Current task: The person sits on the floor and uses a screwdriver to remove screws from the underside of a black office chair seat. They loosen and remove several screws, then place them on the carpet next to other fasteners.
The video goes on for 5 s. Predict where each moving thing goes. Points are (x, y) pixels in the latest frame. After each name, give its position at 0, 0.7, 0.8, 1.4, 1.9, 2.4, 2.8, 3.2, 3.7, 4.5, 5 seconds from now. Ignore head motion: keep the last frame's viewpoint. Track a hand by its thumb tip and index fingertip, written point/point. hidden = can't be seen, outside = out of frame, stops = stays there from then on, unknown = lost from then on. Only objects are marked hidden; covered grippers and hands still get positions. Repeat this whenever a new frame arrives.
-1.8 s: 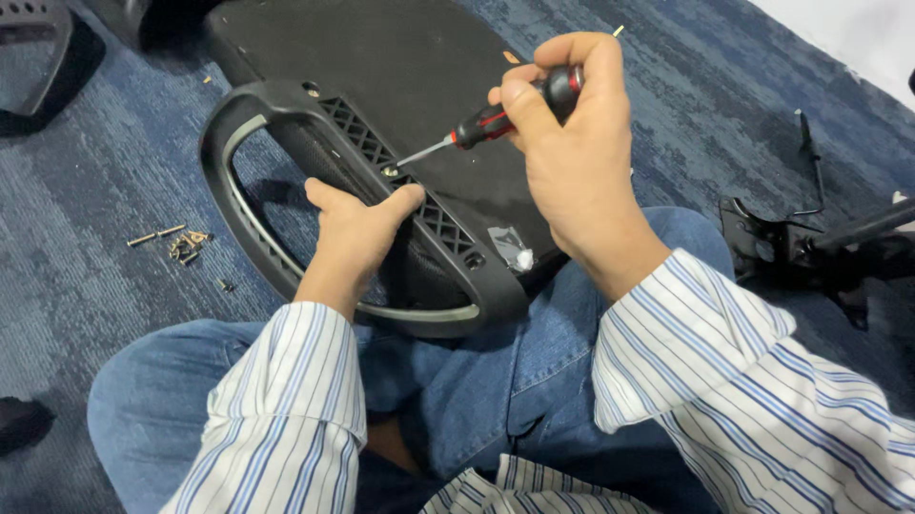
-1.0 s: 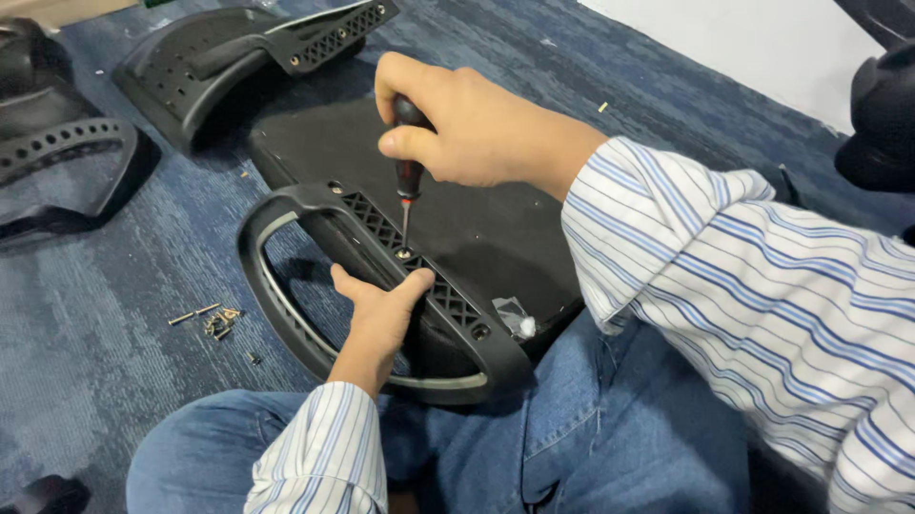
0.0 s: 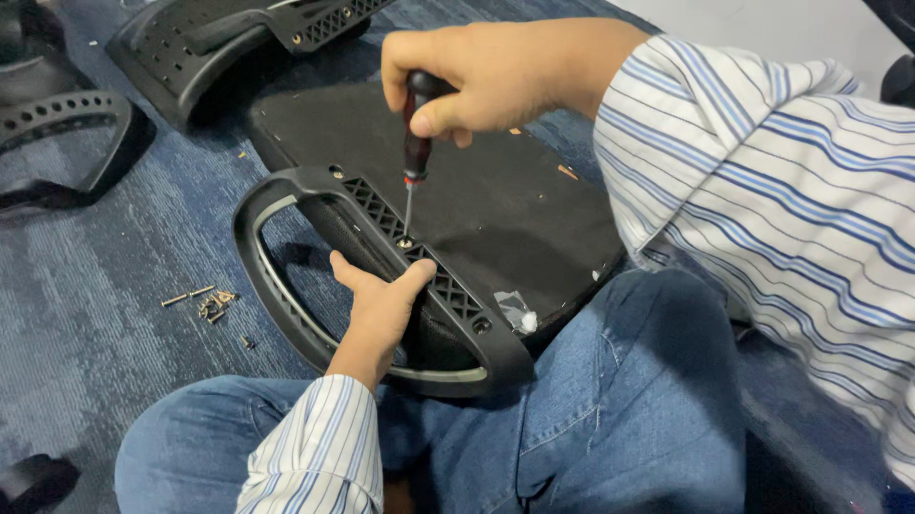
red and black screwdriver: (416, 151) (435, 148) (452, 158) (458, 163) (439, 179) (464, 166) (433, 184) (416, 148) (421, 142) (477, 115) (571, 164)
black chair seat with armrest: (425, 214) (425, 214) (425, 214) (425, 214) (425, 214) (425, 214) (425, 214) (425, 214) (425, 214) (414, 172) (463, 104)
left hand: (426, 263)/(330, 257) (429, 264)/(333, 257) (427, 263)/(332, 256) (437, 269)/(335, 259) (434, 263)/(339, 263) (426, 251)/(378, 267) (428, 250)/(381, 266) (420, 246)/(377, 268) (419, 246)/(375, 267) (388, 188)/(342, 179) (428, 58)/outside
right hand: (420, 130)/(403, 106) (420, 112)/(421, 100) (435, 124)/(466, 128) (468, 167)/(468, 149) (445, 164)/(440, 126) (481, 169)/(474, 160) (420, 179)/(434, 161) (398, 36)/(403, 70) (395, 69)/(443, 91) (487, 94)/(499, 79) (628, 204)/(576, 201)

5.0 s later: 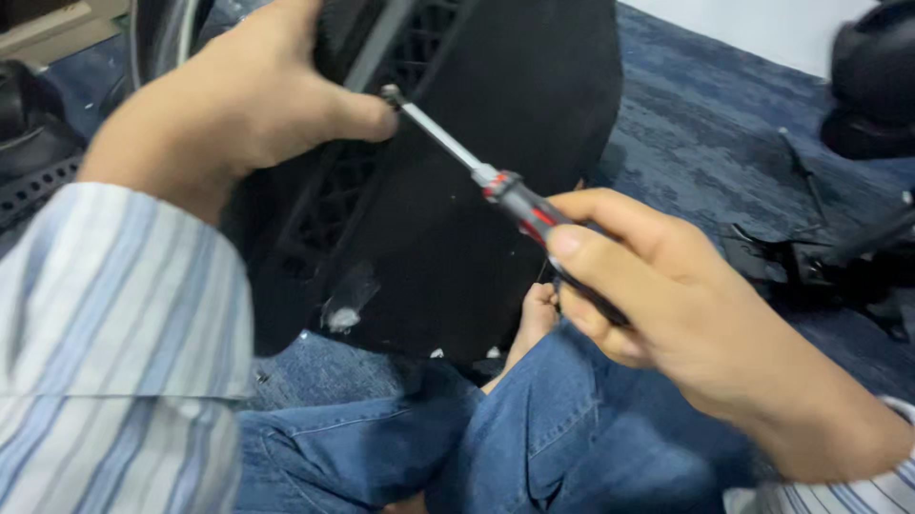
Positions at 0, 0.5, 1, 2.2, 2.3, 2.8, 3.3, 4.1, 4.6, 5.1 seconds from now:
red and black screwdriver: (518, 204) (655, 122) (622, 149) (587, 115) (588, 111) (615, 82) (598, 97) (587, 96) (587, 83) outside
black chair seat with armrest: (422, 157) (528, 98) (534, 69) (525, 85) (526, 82) (524, 73) (528, 76) (525, 69) (524, 80) (503, 43)
left hand: (382, 122)/(350, 7) (509, 67)/outside (464, 86)/outside (458, 71)/outside (462, 69)/outside (464, 66)/outside (464, 62)/outside (468, 58)/outside (456, 64)/outside (454, 58)/outside
right hand: (570, 236)/(529, 235) (699, 147)/(640, 143) (658, 163)/(624, 168) (621, 112)/(604, 116) (616, 113)/(603, 117) (662, 53)/(606, 76) (608, 116)/(598, 77) (618, 120)/(595, 89) (602, 108)/(592, 71) outside

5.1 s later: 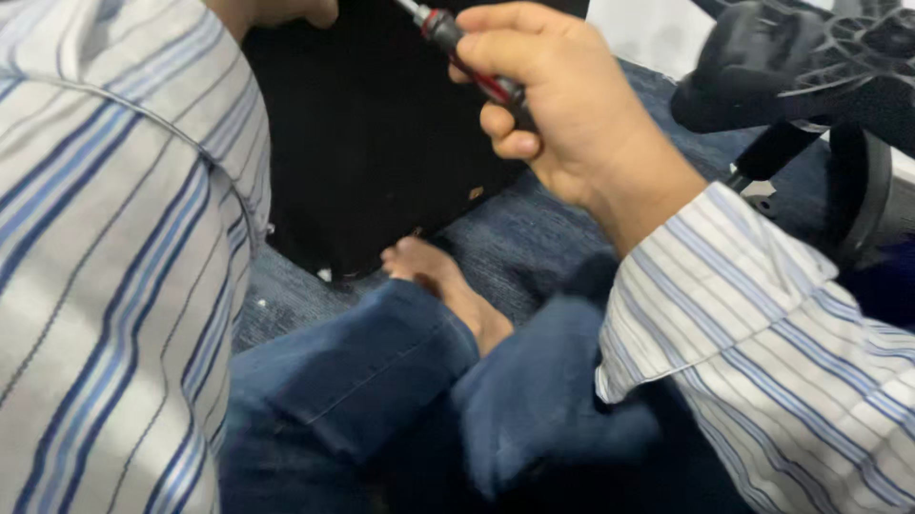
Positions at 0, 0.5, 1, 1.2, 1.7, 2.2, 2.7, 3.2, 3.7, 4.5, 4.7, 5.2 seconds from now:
red and black screwdriver: (449, 37) (432, 66) (399, 97) (414, 107) (379, 23) (461, 68) (489, 169) (457, 179) (492, 156) (480, 175) (475, 183) (479, 175)
black chair seat with armrest: (393, 86) (394, 84) (394, 82) (394, 81) (385, 79) (420, 77) (446, 130) (445, 120) (439, 113) stops
right hand: (465, 46)/(450, 32) (436, 32)/(432, 44) (426, 121)/(415, 110) (422, 114)/(418, 115) (389, 2)/(379, 40) (492, 73)/(461, 73) (511, 198)/(475, 165) (464, 199)/(443, 194) (529, 145)/(483, 148) (497, 167)/(462, 170) (480, 209)/(467, 175) (483, 200)/(477, 147)

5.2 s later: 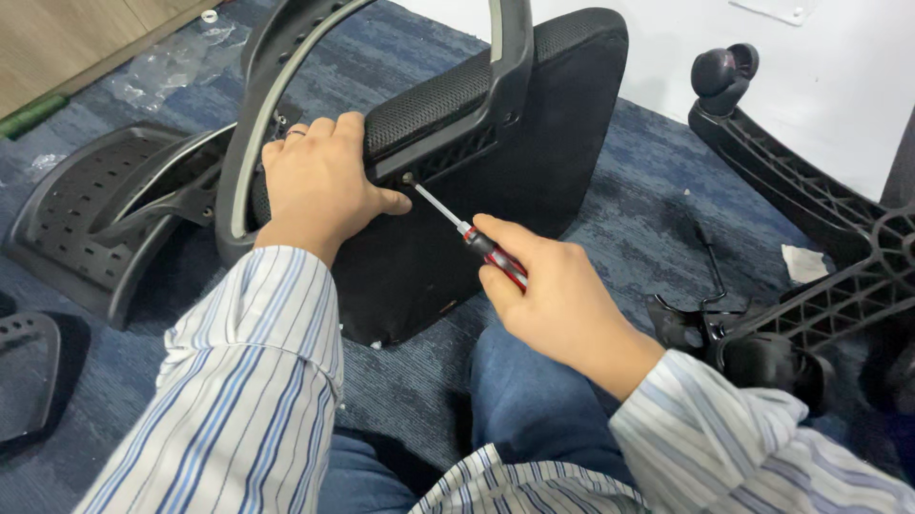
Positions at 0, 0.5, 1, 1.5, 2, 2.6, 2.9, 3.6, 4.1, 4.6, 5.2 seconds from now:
red and black screwdriver: (480, 244) (479, 252) (489, 238) (474, 240) (474, 230) (467, 233) (477, 231) (468, 228) (473, 238) stops
left hand: (402, 208)/(351, 136) (400, 208)/(349, 131) (399, 205)/(345, 131) (397, 204)/(342, 135) (396, 200)/(341, 135) (395, 199)/(339, 129) (394, 199)/(338, 135) (399, 199)/(342, 129) (398, 195)/(341, 131) (396, 193)/(335, 127) (392, 193)/(334, 130)
right hand: (483, 267)/(480, 218) (492, 246)/(474, 251) (539, 218)/(491, 220) (501, 236)/(479, 215) (478, 240)/(474, 226) (476, 255)/(466, 214) (503, 213)/(469, 226) (490, 236)/(464, 227) (488, 241)/(469, 244) (497, 216)/(460, 214) (492, 218)/(470, 234)

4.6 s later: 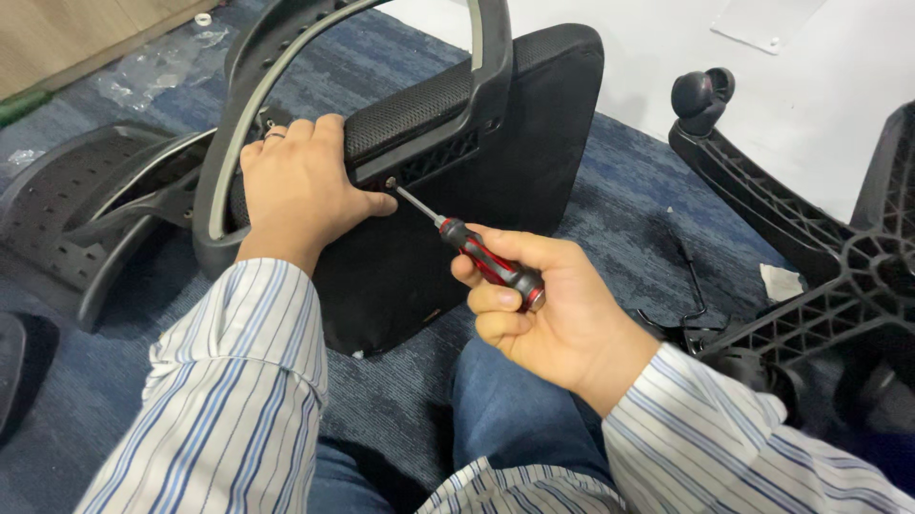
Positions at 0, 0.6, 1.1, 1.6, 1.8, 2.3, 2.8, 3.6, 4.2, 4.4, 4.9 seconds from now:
right hand: (489, 231)/(452, 228) (483, 233)/(461, 248) (496, 241)/(458, 257) (506, 234)/(465, 245) (499, 222)/(455, 254) (482, 239)/(456, 255) (513, 216)/(469, 232) (472, 254)/(463, 251) (487, 247)/(466, 229) (503, 223)/(464, 237) (497, 231)/(472, 259)

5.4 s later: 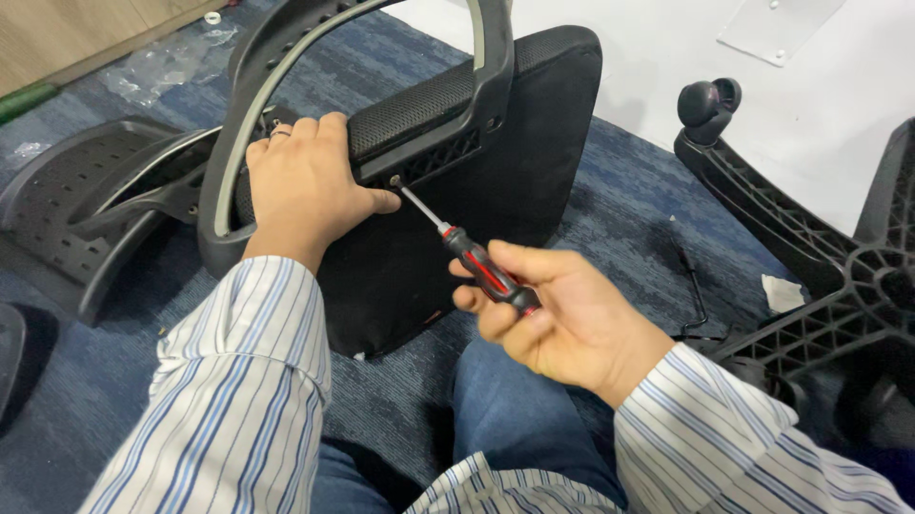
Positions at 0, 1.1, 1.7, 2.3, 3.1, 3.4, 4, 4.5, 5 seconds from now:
right hand: (500, 241)/(468, 266) (504, 228)/(470, 245) (468, 244)/(450, 254) (472, 267)/(464, 256) (494, 240)/(472, 265) (473, 266)/(469, 242) (475, 256)/(464, 252) (481, 244)/(464, 254) (494, 234)/(473, 239)

